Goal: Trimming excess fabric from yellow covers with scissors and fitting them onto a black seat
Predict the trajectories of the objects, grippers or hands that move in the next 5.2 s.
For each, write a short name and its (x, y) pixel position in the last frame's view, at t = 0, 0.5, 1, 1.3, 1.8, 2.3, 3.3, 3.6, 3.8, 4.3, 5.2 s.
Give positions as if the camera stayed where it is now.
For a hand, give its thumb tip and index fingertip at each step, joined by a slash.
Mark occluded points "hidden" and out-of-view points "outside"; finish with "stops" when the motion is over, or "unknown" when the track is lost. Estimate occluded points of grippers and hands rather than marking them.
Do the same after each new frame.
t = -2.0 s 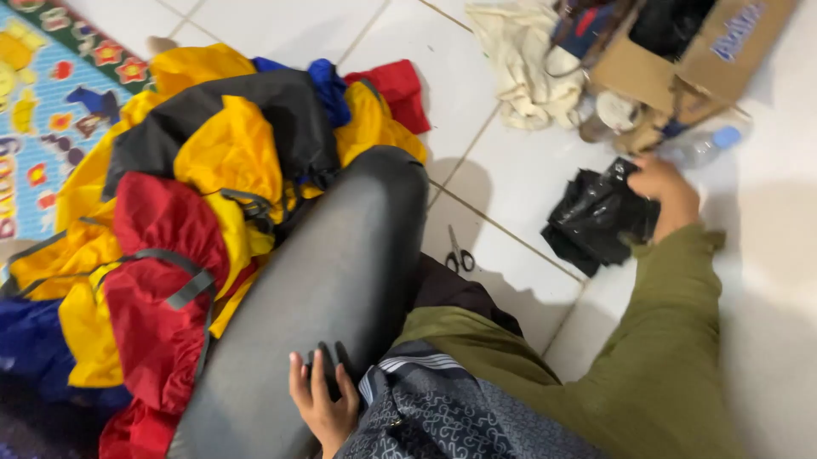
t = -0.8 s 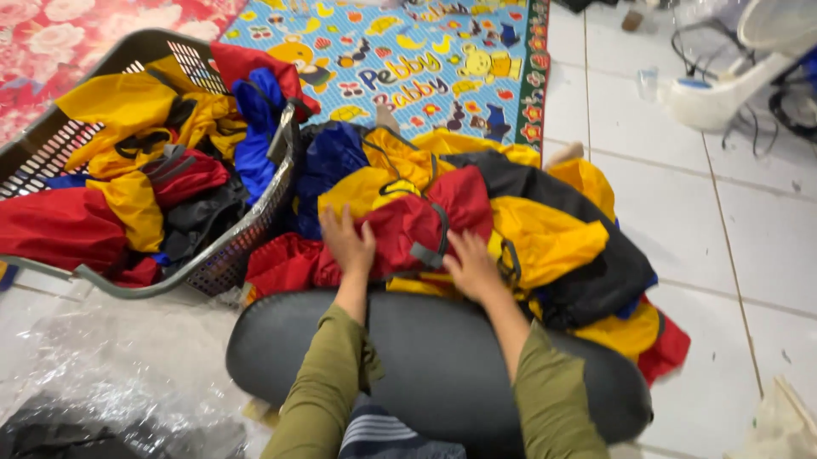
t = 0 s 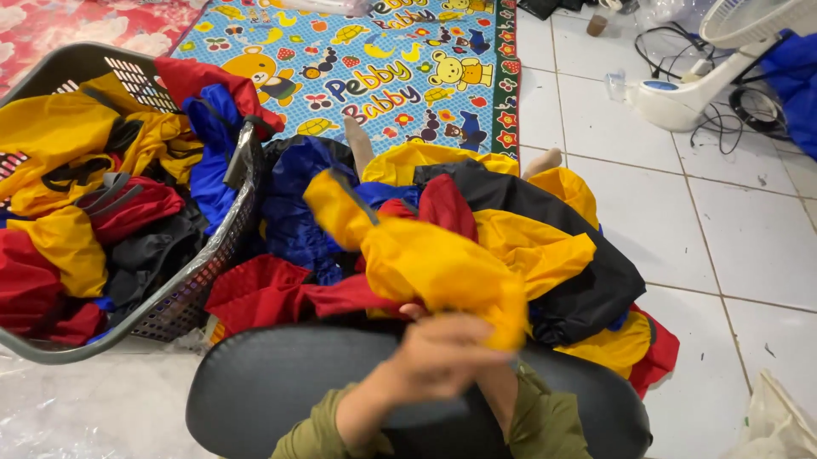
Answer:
yellow cover with grey elastic trim: (440, 270) (542, 244) (516, 277) (489, 251) (643, 320) (546, 256) (408, 311) (425, 321) (433, 319) (437, 327) (453, 306)
red cover with grey strap: (396, 255) (396, 255) (396, 255) (396, 255) (435, 219) (374, 191) stops
second yellow cover with grey trim: (338, 208) (386, 283) (307, 249) (372, 239) (408, 230) (320, 155) stops
left hand: (475, 365)/(500, 357) (465, 343)/(432, 228) (367, 260)/(319, 255) (380, 278)/(325, 221) (383, 192)/(387, 175) (417, 270)/(415, 235) (326, 255)/(341, 252) (340, 274)/(350, 243) (346, 274)/(357, 256) (401, 291)/(382, 292) (404, 301)/(424, 309)
right hand: (428, 284)/(473, 231) (596, 263)/(565, 243) (595, 266)/(558, 243) (546, 248)/(511, 256) (613, 329)/(630, 306) (545, 284)/(523, 251) (536, 299)/(531, 309) (618, 298)/(585, 307) (634, 297)/(612, 316) (587, 288)/(561, 309) (545, 272)/(569, 258)

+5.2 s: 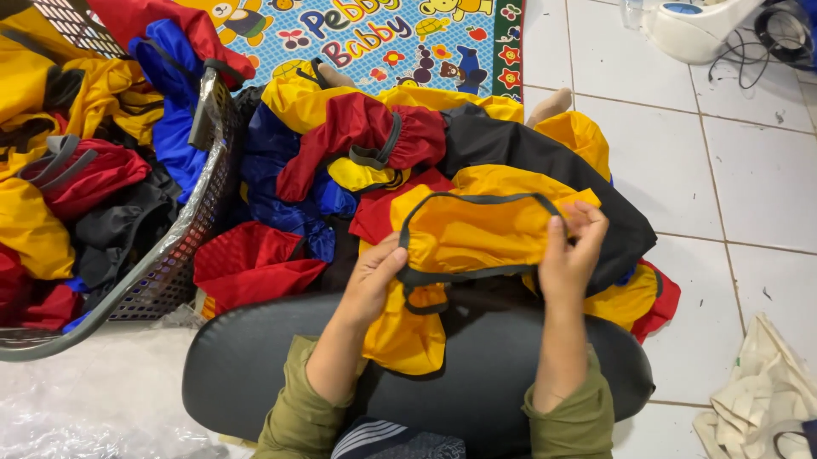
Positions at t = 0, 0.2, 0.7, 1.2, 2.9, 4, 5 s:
yellow cover with grey elastic trim: (453, 255) (415, 275) (411, 281) (410, 287) (447, 290) (413, 275) (421, 280)
left hand: (403, 250)/(424, 258) (418, 264)/(434, 247) (415, 267)/(423, 230) (421, 260)/(420, 233) (525, 277)/(517, 256) (465, 247)/(460, 227) (480, 256)/(483, 241)
right hand: (550, 217)/(577, 202) (492, 254)/(493, 248) (423, 281)/(427, 279) (448, 282)/(449, 283) outside/(718, 458) (505, 305)/(522, 267) (521, 304)/(534, 265)

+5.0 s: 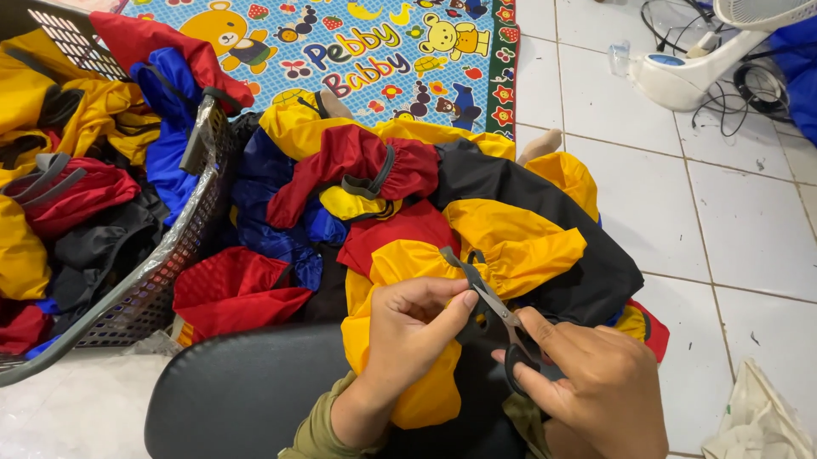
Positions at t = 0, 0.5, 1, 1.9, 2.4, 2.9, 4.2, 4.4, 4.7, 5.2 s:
black-handled scissors: (511, 325) (502, 328) (500, 329) (503, 328) (501, 326) (524, 336) (511, 327) (508, 328) (505, 326) (495, 323)
left hand: (469, 303)/(473, 288) (469, 300)/(471, 288) (466, 301)/(470, 290) (467, 304)/(472, 289) (466, 299)/(469, 288) (451, 288)/(446, 265) (459, 294)/(459, 271) (461, 297)/(462, 271) (466, 303)/(467, 277) (460, 294)/(457, 262)
right hand: (509, 354)/(522, 315) (494, 360)/(515, 316) (492, 362)/(513, 316) (498, 360)/(513, 315) (509, 361)/(512, 311) (513, 373)/(530, 328) (501, 357)/(518, 317) (500, 359)/(515, 315) (496, 355)/(513, 317) (485, 351)/(509, 310)

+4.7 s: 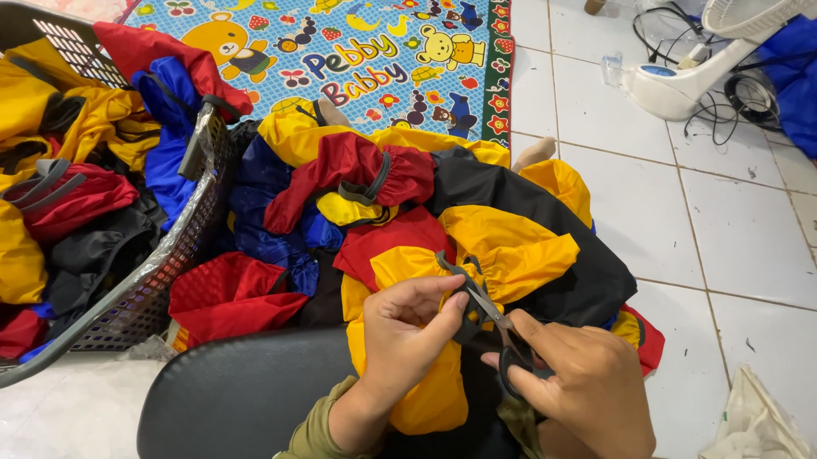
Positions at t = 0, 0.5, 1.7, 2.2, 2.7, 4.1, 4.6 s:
yellow cover with grey elastic trim: (412, 334) (407, 335) (410, 335) (412, 337) (434, 331) (447, 313) (436, 305)
black-handled scissors: (502, 329) (492, 326) (497, 328) (500, 330) (627, 266) (530, 271) (511, 252)
left hand: (463, 306)/(463, 281) (456, 297)/(454, 266) (458, 306)/(451, 267) (463, 312)/(459, 272) (437, 317)/(461, 287) (443, 283)/(444, 279) (422, 293)/(428, 291)
right hand: (493, 358)/(509, 320) (482, 354)/(505, 313) (497, 360)/(510, 317) (494, 357)/(509, 326) (568, 275)/(598, 242) (508, 298)/(522, 236) (505, 257)/(509, 214)

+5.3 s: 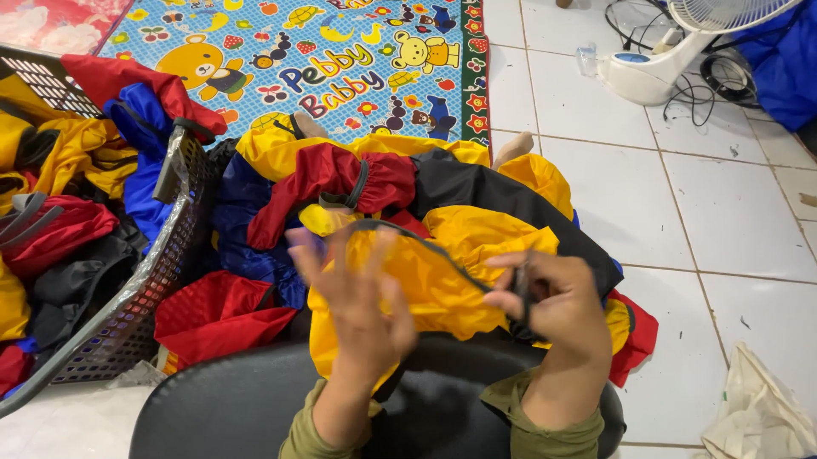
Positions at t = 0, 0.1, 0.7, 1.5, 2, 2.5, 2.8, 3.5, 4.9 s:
yellow cover with grey elastic trim: (408, 293) (364, 302) (373, 302) (378, 293) (461, 257) (430, 291) (435, 290) (435, 305) (434, 320)
black-handled scissors: (523, 291) (503, 302) (484, 271) (446, 262) (576, 306) (599, 252) (591, 253) (542, 285) (540, 279)
left hand: (403, 287)/(402, 235) (471, 330)/(457, 250) (438, 292)/(431, 280) (360, 282)/(338, 286) (355, 268)/(363, 264) (336, 268)/(344, 288) (343, 265)/(353, 278) (425, 309)/(427, 300) (450, 306)/(456, 292)
right hand: (487, 305)/(495, 268) (473, 320)/(477, 279) (455, 278)/(473, 250) (454, 278)/(445, 241) (544, 296)/(571, 271) (562, 264)/(573, 241) (549, 264)/(559, 241) (497, 316)/(509, 259) (496, 302)/(505, 259)

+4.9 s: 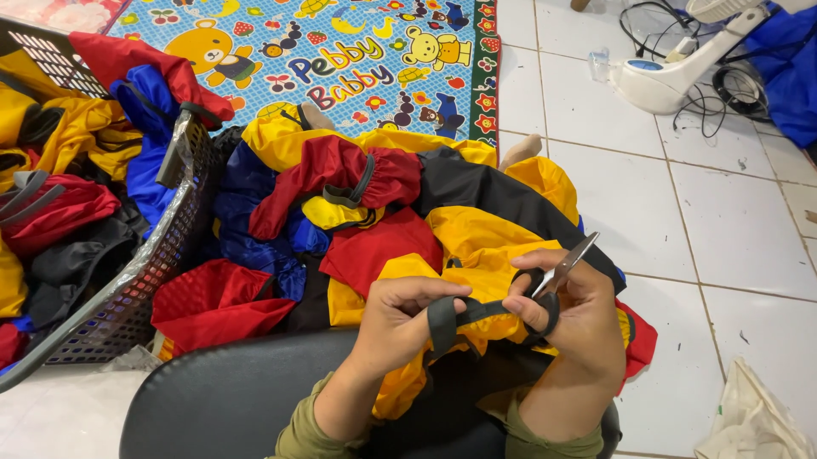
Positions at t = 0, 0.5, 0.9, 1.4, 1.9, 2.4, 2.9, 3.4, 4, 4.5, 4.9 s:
yellow cover with grey elastic trim: (440, 319) (419, 319) (420, 307) (462, 301) (433, 301) (421, 301) (416, 280) (393, 277) (446, 317) (439, 307) (413, 290)
black-handled scissors: (551, 283) (513, 303) (536, 284) (571, 267) (580, 284) (509, 321) (538, 277) (456, 303) (563, 281) (572, 278) (500, 314)
left hand: (457, 305)/(464, 292) (411, 282)/(412, 267) (361, 251)/(361, 239) (378, 272)/(411, 230) (448, 283)/(446, 277) (429, 279)/(417, 294) (387, 259)/(376, 280) (383, 275)/(366, 327) (402, 287)/(377, 295) (390, 278)/(367, 297) (460, 299)/(458, 263)
right hand: (505, 304)/(516, 261) (481, 330)/(479, 280) (500, 305)/(498, 272) (519, 281)/(537, 244) (520, 305)/(537, 257) (449, 354)/(492, 321) (505, 284)/(525, 272) (421, 333)/(455, 314) (517, 312)/(538, 293) (518, 300)/(544, 283) (469, 312)/(486, 300)

